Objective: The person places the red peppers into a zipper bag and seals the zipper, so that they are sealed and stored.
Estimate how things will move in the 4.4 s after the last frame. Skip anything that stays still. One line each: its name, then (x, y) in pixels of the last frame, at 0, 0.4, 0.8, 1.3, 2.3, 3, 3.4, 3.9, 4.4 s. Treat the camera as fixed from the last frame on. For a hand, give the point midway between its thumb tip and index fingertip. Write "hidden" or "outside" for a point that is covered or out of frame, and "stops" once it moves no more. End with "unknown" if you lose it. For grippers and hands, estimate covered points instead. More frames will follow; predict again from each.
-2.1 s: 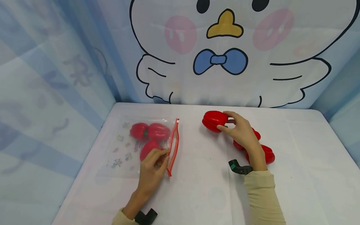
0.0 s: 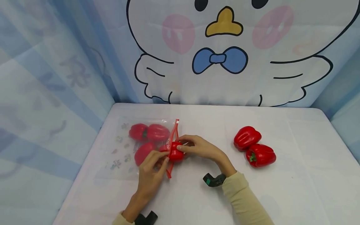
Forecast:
red bell pepper: (173, 151) (166, 151) (160, 149) (156, 150) (148, 152) stops
red bell pepper: (145, 153) (139, 153) (137, 152) (134, 152) (126, 151) stops
right hand: (178, 145) (172, 146) (171, 145) (171, 147) (166, 152) (179, 146) (196, 143) (221, 131) (242, 124)

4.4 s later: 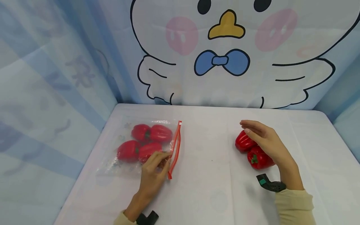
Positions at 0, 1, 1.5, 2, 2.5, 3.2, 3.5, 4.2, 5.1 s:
red bell pepper: (247, 140) (260, 137) (260, 137) (261, 133) (256, 129) (233, 131) (224, 133) (200, 141) (181, 151)
right hand: (243, 126) (256, 130) (256, 131) (262, 124) (260, 121) (240, 122) (230, 125) (208, 133) (189, 145)

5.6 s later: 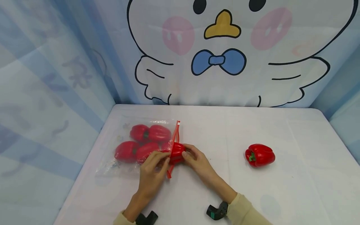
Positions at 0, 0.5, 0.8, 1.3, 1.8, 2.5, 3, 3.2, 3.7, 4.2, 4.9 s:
red bell pepper: (147, 153) (143, 155) (141, 156) (132, 158) (129, 157) stops
red bell pepper: (174, 153) (170, 154) (167, 154) (159, 152) (154, 153) (153, 154) (156, 152) stops
red bell pepper: (127, 151) (124, 150) (123, 150) (119, 147) stops
right hand: (182, 149) (179, 153) (176, 153) (171, 152) (170, 156) (170, 156) (175, 153) (179, 153) (193, 152) (217, 145) (258, 140)

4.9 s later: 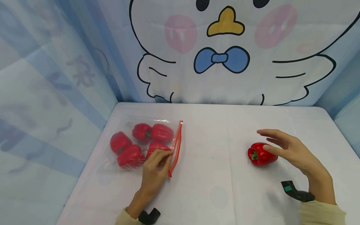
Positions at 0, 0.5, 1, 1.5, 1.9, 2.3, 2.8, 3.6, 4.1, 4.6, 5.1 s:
red bell pepper: (263, 154) (263, 154) (264, 154) (265, 158) (265, 159) (259, 153) (243, 146) (227, 141) (226, 140) (221, 142) (212, 144)
right hand: (261, 139) (267, 143) (268, 148) (265, 154) (264, 155) (257, 149) (243, 142) (231, 137) (229, 135) (224, 137) (215, 139)

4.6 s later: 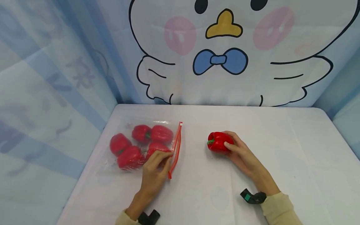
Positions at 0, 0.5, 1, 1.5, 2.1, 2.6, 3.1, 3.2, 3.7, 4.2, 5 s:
red bell pepper: (130, 157) (130, 157) (130, 157) (130, 157) (130, 157) (130, 157) (130, 157) (130, 157) (131, 161) (131, 163) (133, 165)
red bell pepper: (158, 151) (158, 151) (158, 151) (158, 151) (158, 151) (155, 152) (154, 152) (155, 153) (157, 155) (157, 153) (157, 159)
red bell pepper: (220, 142) (212, 145) (197, 148) (186, 143) (181, 145) (178, 143) (176, 140) (175, 140) (167, 139) (163, 138) (163, 140)
red bell pepper: (141, 134) (141, 134) (141, 134) (141, 134) (141, 134) (141, 134) (139, 133) (138, 134) (132, 132) (127, 131) (127, 131)
red bell pepper: (161, 134) (161, 134) (161, 134) (161, 134) (161, 134) (161, 134) (159, 132) (158, 132) (151, 131) (145, 130) (148, 131)
right hand: (224, 138) (214, 140) (199, 143) (187, 140) (182, 143) (182, 142) (181, 140) (180, 140) (176, 139) (173, 140) (173, 150)

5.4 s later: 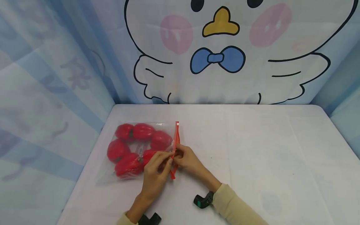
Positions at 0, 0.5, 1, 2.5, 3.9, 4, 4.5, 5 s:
clear zipper bag with red seal: (141, 152) (140, 152) (142, 152) (143, 153) (164, 146) stops
red bell pepper: (128, 165) (128, 165) (128, 165) (128, 165) (158, 160) (158, 160) (160, 161) (161, 161)
red bell pepper: (154, 159) (154, 159) (154, 159) (154, 159) (177, 154) stops
red bell pepper: (161, 141) (161, 141) (161, 141) (161, 141) (183, 136) stops
red bell pepper: (118, 151) (118, 151) (118, 151) (118, 151) (139, 140) stops
red bell pepper: (124, 132) (124, 132) (124, 132) (124, 132) (146, 124) stops
red bell pepper: (143, 131) (143, 131) (143, 131) (143, 131) (162, 123) stops
left hand: (175, 157) (176, 158) (176, 152) (179, 123) (200, 117) (201, 117) (199, 116) (198, 119)
right hand: (172, 153) (175, 150) (185, 135) (180, 125) (199, 121) (199, 122) (198, 127) (198, 125)

